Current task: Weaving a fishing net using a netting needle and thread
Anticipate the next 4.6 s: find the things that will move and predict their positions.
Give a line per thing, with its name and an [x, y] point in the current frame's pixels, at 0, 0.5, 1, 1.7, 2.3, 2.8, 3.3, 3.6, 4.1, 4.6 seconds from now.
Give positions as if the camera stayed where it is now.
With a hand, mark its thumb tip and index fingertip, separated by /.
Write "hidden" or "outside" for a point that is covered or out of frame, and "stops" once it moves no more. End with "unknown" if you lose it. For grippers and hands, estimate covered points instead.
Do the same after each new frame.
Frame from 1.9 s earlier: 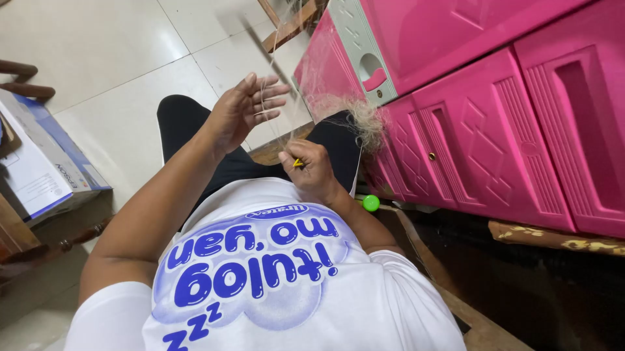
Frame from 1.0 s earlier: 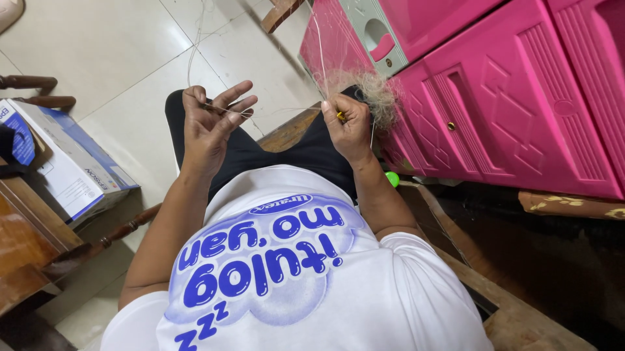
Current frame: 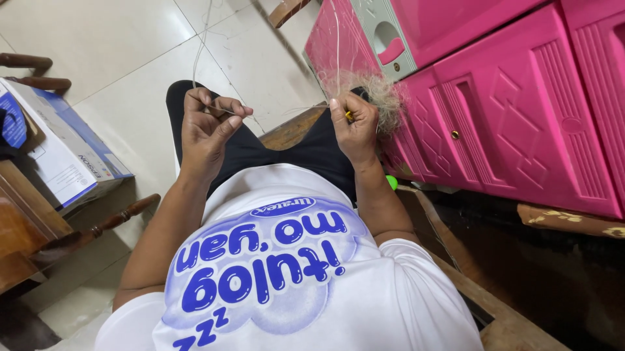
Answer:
yellow netting needle: [349, 115] [346, 118] [344, 119] [340, 119] [341, 119] [342, 119] [337, 122] [325, 127] [313, 132] [301, 136]
translucent fishing net with white edge cord: [278, 108] [274, 115] [271, 115] [271, 119] [271, 119] [272, 120] [274, 125] [272, 132] [264, 134] [259, 138]
left hand: [236, 117]/[205, 102] [223, 117]/[201, 105] [226, 112]/[199, 106] [217, 117]/[198, 106] [207, 113]/[198, 107] [209, 113]/[198, 107] [216, 119]/[201, 107] [250, 136]/[234, 104] [245, 133]/[243, 135] [228, 127]/[229, 128]
right hand: [335, 98]/[340, 123] [331, 101]/[337, 126] [329, 102]/[336, 127] [326, 102]/[332, 127] [326, 101]/[335, 128] [326, 103]/[333, 128] [321, 105]/[325, 128] [298, 119]/[317, 135] [285, 124]/[311, 138] [270, 134]/[287, 134]

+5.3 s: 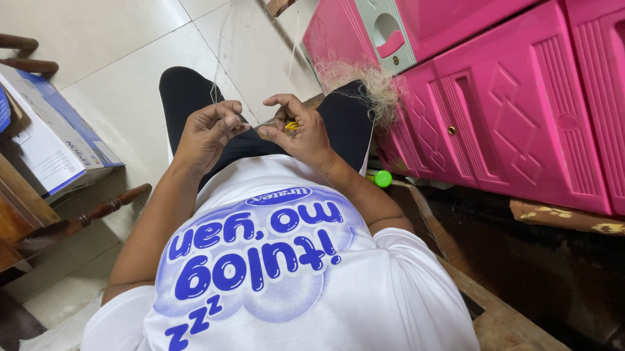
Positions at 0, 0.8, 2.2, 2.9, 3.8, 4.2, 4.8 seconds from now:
yellow netting needle: [292, 126] [287, 129] [286, 120] [286, 123] [283, 138] [261, 140] [264, 140]
translucent fishing net with white edge cord: [250, 123] [247, 121] [250, 113] [247, 108] [236, 85] stops
left hand: [237, 117]/[238, 119] [222, 110]/[221, 116] [247, 119]/[238, 107] [261, 116]/[261, 107] [227, 92]/[234, 97] [248, 104]/[234, 103] [225, 91]/[230, 97]
right hand: [261, 130]/[266, 104] [256, 130]/[259, 114] [253, 121]/[255, 118] [254, 120]/[255, 118] [280, 119]/[266, 111] [257, 125]/[252, 120] [260, 127]/[257, 122]

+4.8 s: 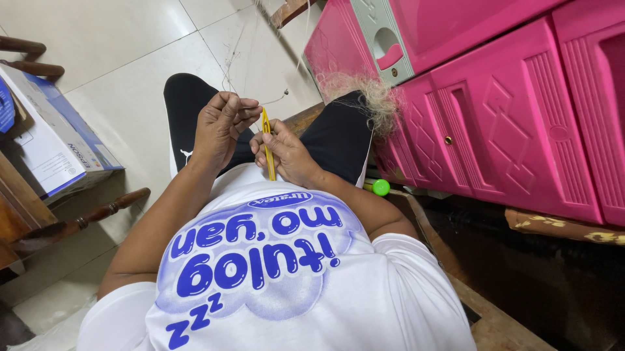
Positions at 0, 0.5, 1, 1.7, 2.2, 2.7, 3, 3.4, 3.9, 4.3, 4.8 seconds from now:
yellow netting needle: [269, 145] [276, 130] [275, 128] [266, 87] [244, 111] [252, 115] [245, 131] [249, 146] [281, 142] [254, 131] [235, 154]
translucent fishing net with white edge cord: [241, 91] [244, 94] [233, 93] [215, 95] [221, 100] [220, 101] [225, 103] [213, 102] [209, 110] stops
left hand: [233, 97]/[238, 102] [232, 100]/[237, 106] [222, 105]/[227, 111] [210, 116]/[215, 121] [214, 122]/[218, 125] [215, 123]/[219, 125] [225, 121]/[227, 121] [208, 114]/[209, 117] [198, 125]/[201, 129] [211, 133]/[214, 133] [219, 134]/[210, 132]
right hand: [265, 132]/[262, 128] [270, 124]/[286, 115] [278, 120]/[276, 113] [266, 97]/[258, 81] [239, 116]/[240, 106] [239, 121]/[239, 114] [243, 136]/[240, 135] [257, 160]/[255, 158] [281, 143]/[274, 142] [253, 134]/[245, 131] [232, 155]/[226, 155]

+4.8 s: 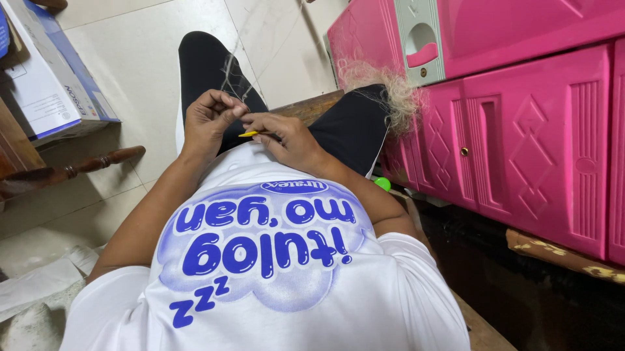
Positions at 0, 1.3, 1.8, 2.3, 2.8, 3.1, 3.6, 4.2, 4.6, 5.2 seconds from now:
yellow netting needle: [258, 134] [267, 109] [258, 128] [263, 135] [263, 122] [270, 116] [306, 122] [316, 111] [291, 106] [288, 112]
translucent fishing net with white edge cord: [236, 81] [246, 87] [251, 77] [247, 74] [254, 85] [251, 87] [240, 79] [235, 74] [220, 72] [214, 72]
left hand: [239, 108]/[229, 104] [247, 112]/[237, 109] [260, 102]/[249, 102] [260, 97]/[248, 102] [263, 111]/[247, 107] [255, 105]/[239, 105] [236, 97]/[218, 99] [229, 100]/[213, 99] [209, 90]/[196, 93] [200, 89]/[192, 92]
right hand: [255, 134]/[248, 132] [259, 115]/[259, 112] [259, 156]/[242, 146] [269, 160]/[256, 155] [263, 124]/[246, 120] [271, 117]/[262, 98] [294, 121]/[289, 112] [321, 103]/[318, 95] [290, 110]/[279, 105] [290, 117]/[282, 118]

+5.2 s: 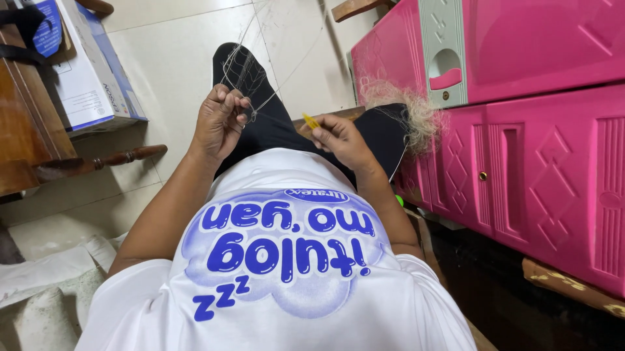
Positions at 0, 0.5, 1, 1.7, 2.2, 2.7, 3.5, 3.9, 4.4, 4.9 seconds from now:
yellow netting needle: [311, 123] [298, 137] [276, 138] [273, 118] [267, 127] [286, 152] [295, 132] [296, 135] [311, 131] [312, 136]
translucent fishing net with white edge cord: [244, 80] [255, 81] [260, 88] [261, 89] [261, 94] [287, 120] [249, 89] [251, 89] [255, 91] [249, 90]
left hand: [230, 95]/[222, 97] [248, 108]/[238, 104] [257, 122]/[240, 114] [256, 126]/[243, 116] [255, 128]/[245, 119] [289, 143]/[279, 137] [245, 112]/[232, 109] [243, 111]/[230, 108] [245, 115]/[232, 111] [242, 113]/[228, 113]
right hand: [313, 128]/[306, 129] [298, 146]/[282, 136] [282, 143]/[264, 123] [280, 118]/[265, 115] [270, 128]/[265, 121] [283, 161]/[277, 158] [283, 127]/[274, 121] [283, 130]/[275, 127] [296, 123]/[289, 121] [297, 127]/[290, 124]

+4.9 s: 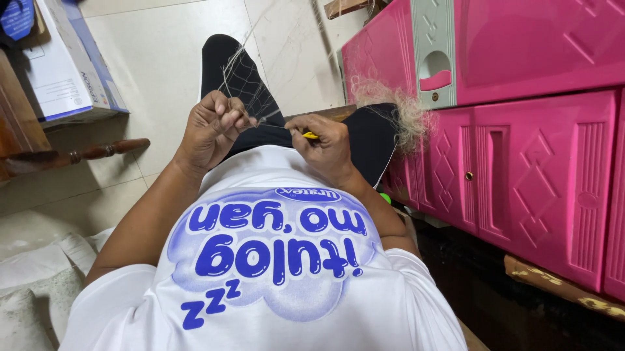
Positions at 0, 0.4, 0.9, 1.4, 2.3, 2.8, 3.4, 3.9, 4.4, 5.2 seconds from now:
yellow netting needle: [311, 136] [323, 129] [312, 146] [375, 150] [300, 150] [295, 156] [299, 153] [287, 154] [340, 152] [266, 104]
translucent fishing net with white edge cord: [246, 86] [251, 80] [259, 78] [249, 78] [257, 84] [258, 83] [252, 82] [251, 83] [247, 81] [248, 79]
left hand: [238, 110]/[223, 109] [249, 116]/[230, 112] [258, 112]/[251, 109] [238, 102]/[231, 95] [256, 109]/[248, 99] [256, 95]/[252, 95] [240, 101]/[241, 78] [250, 121]/[237, 97] [242, 107]/[237, 88] [238, 105]/[240, 89]
right hand: [296, 125]/[290, 123] [295, 133]/[291, 131] [278, 140]/[272, 138] [358, 153]/[366, 116] [300, 145]/[287, 136] [284, 150]/[273, 144] [282, 151]/[270, 143] [268, 154]/[249, 149] [317, 131]/[312, 127] [279, 101]/[268, 99]

